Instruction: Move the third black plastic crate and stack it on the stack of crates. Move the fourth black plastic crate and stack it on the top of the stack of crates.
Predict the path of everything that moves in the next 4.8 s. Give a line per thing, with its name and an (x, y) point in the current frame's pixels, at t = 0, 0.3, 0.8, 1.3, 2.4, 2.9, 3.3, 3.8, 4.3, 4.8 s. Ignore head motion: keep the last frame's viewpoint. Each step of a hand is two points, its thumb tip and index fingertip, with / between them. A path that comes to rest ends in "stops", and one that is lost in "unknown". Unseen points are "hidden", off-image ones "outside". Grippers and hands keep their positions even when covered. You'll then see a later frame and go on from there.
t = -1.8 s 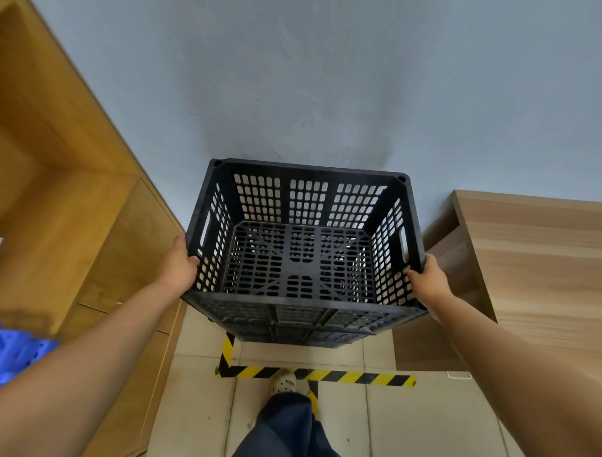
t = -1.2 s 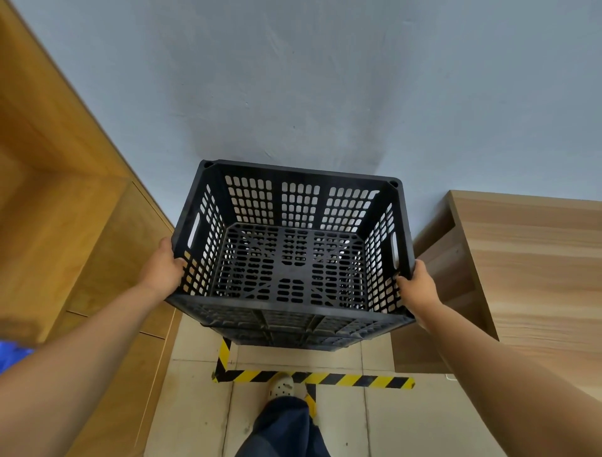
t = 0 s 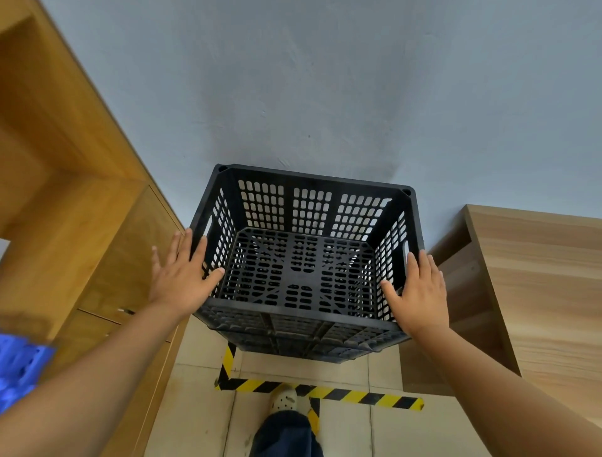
black plastic crate: (305, 254) (305, 253) (303, 238) (301, 231) (360, 242) (360, 242) hidden hidden hidden hidden
left hand: (224, 264)/(203, 231) (225, 266)/(207, 234) (240, 210)/(224, 174) (249, 192)/(239, 160) (507, 349)/(546, 310) outside unknown
right hand: (385, 278)/(412, 250) (385, 277)/(413, 249) (385, 225)/(415, 197) (373, 202)/(397, 174) (538, 436)/(594, 429) outside unknown

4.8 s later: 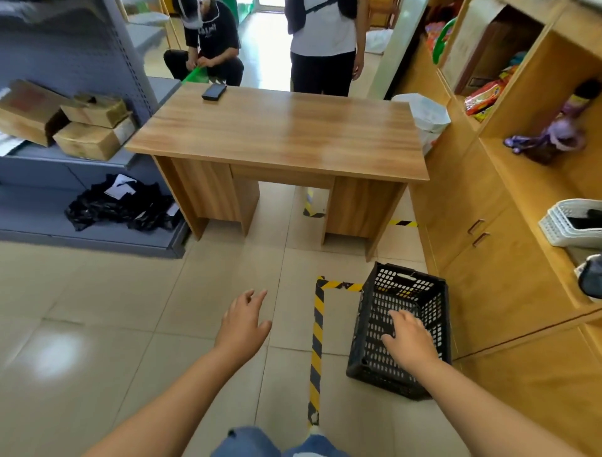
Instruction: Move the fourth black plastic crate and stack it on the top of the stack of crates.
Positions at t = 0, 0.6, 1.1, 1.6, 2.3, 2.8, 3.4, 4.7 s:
black plastic crate: (401, 325) (401, 325) (401, 325) (401, 325) (401, 325) (401, 319) (398, 318) (405, 304)
left hand: (268, 316)/(262, 285) (271, 222)/(277, 206) (315, 211)/(325, 205) (364, 205)/(371, 201) (405, 237)/(413, 237) (407, 269)/(413, 265) (421, 260)/(415, 271) (484, 233)/(464, 237)
right hand: (383, 330)/(390, 306) (374, 273)/(391, 264) (382, 289)/(398, 290) (410, 303)/(428, 311) (404, 328)/(417, 342) (396, 354)/(410, 366) (413, 363)/(408, 369) (409, 394)/(389, 375)

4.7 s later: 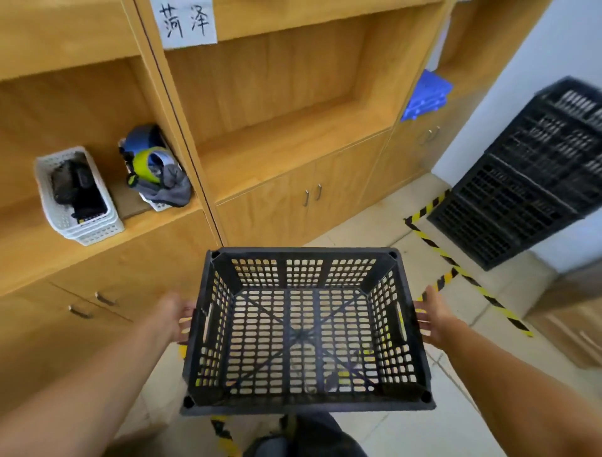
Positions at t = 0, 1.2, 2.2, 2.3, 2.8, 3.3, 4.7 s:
black plastic crate: (307, 330) (479, 274) (538, 158) (558, 144) outside outside outside
left hand: (179, 286)/(200, 305) (422, 173)/(426, 204) (522, 39)/(527, 66) (543, 18)/(547, 47) outside outside outside
right hand: (426, 287)/(405, 307) outside outside outside outside outside outside

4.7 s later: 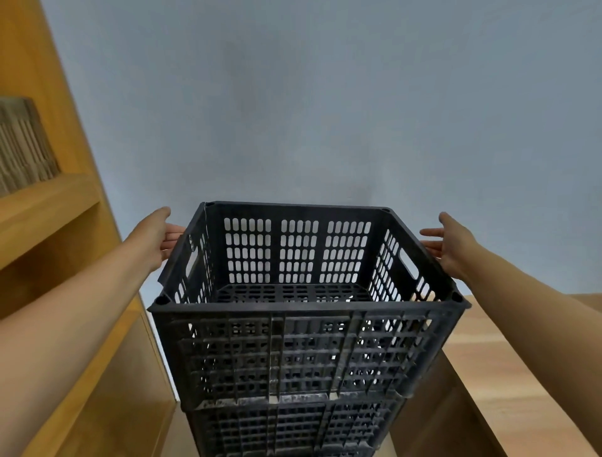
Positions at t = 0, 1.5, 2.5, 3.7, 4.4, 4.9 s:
black plastic crate: (303, 302) (307, 311) (317, 311) (302, 295) (301, 294) (315, 280)
left hand: (169, 210)/(188, 234) (166, 299)/(200, 278) (195, 288)/(207, 274) (217, 246)/(205, 213) (231, 238)/(227, 203) (306, 230)/(302, 195)
right hand: (439, 216)/(418, 235) (420, 269)/(426, 263) (426, 272)/(431, 252) (379, 250)/(390, 221) (380, 245)/(386, 220) (356, 231)/(356, 197)

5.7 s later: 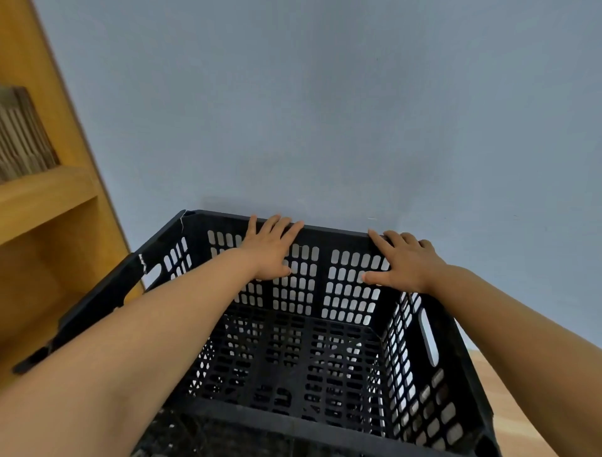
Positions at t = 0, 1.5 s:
black plastic crate: (287, 339) (227, 416)
left hand: (292, 267)/(301, 217) (285, 410)/(271, 382)
right hand: (362, 274)/(369, 227) (435, 456)/(437, 446)

